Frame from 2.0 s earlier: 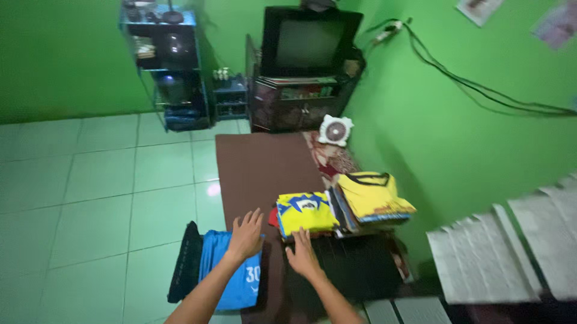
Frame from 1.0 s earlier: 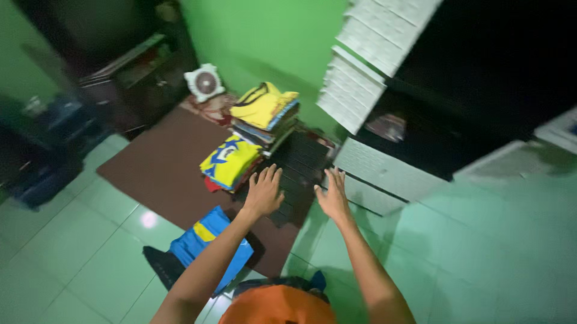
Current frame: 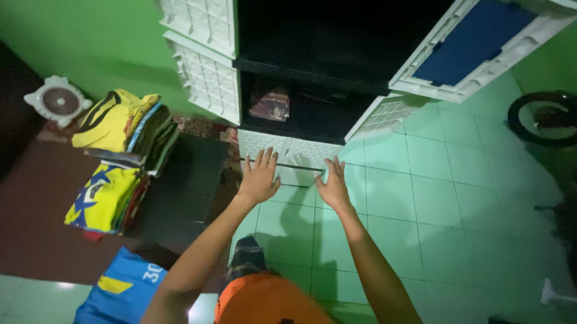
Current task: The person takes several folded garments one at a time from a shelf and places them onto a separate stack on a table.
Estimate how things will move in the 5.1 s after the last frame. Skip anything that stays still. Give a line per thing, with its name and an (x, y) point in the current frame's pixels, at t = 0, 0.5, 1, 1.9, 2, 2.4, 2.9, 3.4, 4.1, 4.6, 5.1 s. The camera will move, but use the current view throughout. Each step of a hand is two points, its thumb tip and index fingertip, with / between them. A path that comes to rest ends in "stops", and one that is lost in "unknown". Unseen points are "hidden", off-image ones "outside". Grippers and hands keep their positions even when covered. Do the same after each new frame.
navy blue shorts with white drawstring: hidden hidden hidden hidden hidden hidden (350, 51) (350, 53) (349, 51) (331, 75) (313, 86)
left hand: (278, 180)/(274, 153) (286, 141)/(287, 116) (300, 121)/(299, 97) (318, 98)/(315, 82) (321, 93)/(316, 78) (329, 86)/(325, 70) (327, 79)/(324, 65) (330, 84)/(325, 71) (331, 84)/(323, 61) (323, 82)/(325, 64) (311, 85)/(307, 80)
right hand: (317, 178)/(327, 159) (320, 144)/(331, 130) (329, 125)/(339, 112) (329, 96)/(333, 83) (328, 91)/(332, 79) (333, 85)/(343, 73) (332, 81)/(343, 67) (352, 62)/(363, 50) (357, 51)/(353, 46) (346, 80)/(345, 73) (326, 91)/(329, 83)

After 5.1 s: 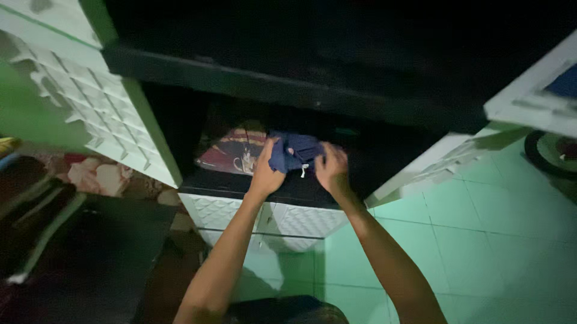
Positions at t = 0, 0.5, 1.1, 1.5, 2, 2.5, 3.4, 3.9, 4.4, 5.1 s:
navy blue shorts with white drawstring: (295, 151) (223, 156) outside outside hidden hidden hidden hidden outside outside
left hand: (289, 151)/(281, 139) (189, 156)/(187, 150) outside unknown
right hand: (318, 154)/(322, 140) (268, 149)/(269, 125) outside/(7, 200) outside unknown

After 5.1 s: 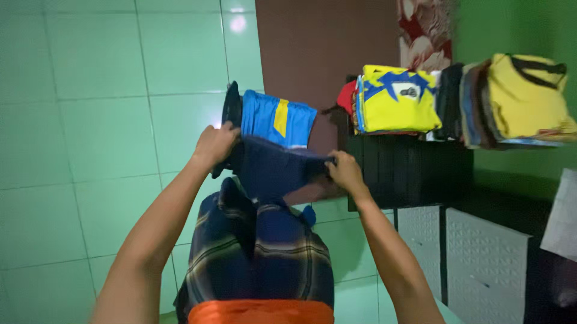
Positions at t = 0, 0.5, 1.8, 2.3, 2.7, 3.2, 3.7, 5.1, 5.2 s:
navy blue shorts with white drawstring: (275, 167) (276, 153) (272, 127) stops
left hand: (236, 140)/(235, 135) (244, 98)/(242, 98) (376, 148)/(372, 121) (483, 196)/(496, 154) (541, 264)/(570, 225) outside outside outside outside
right hand: (327, 163)/(330, 156) (310, 117)/(316, 113) (393, 131)/(393, 124) (519, 188)/(525, 168) outside outside outside outside outside

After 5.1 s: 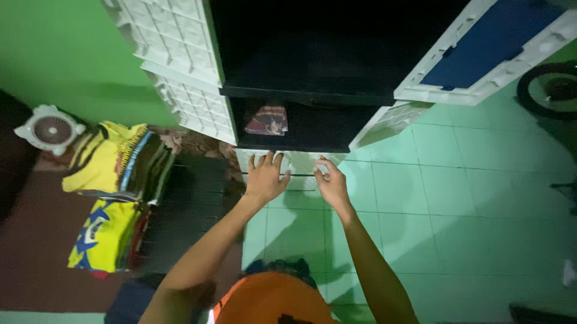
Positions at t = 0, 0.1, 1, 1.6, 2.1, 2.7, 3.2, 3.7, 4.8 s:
black shorts: hidden hidden hidden hidden hidden (352, 50) (361, 55) (330, 92) (230, 122)
left hand: (288, 175)/(280, 154) (290, 175)/(281, 154) (318, 113)/(313, 104) (339, 89)/(334, 78) (339, 88)/(333, 74) (338, 91)/(331, 77) (336, 94)/(328, 74) (316, 102)/(313, 86) (193, 116)/(186, 108)
right hand: (315, 169)/(317, 160) (316, 170)/(318, 161) (330, 112)/(331, 105) (341, 93)/(346, 81) (345, 85)/(352, 74) (366, 52)/(370, 46) (376, 46)/(370, 37) (343, 76)/(338, 82) (265, 88)/(264, 86)

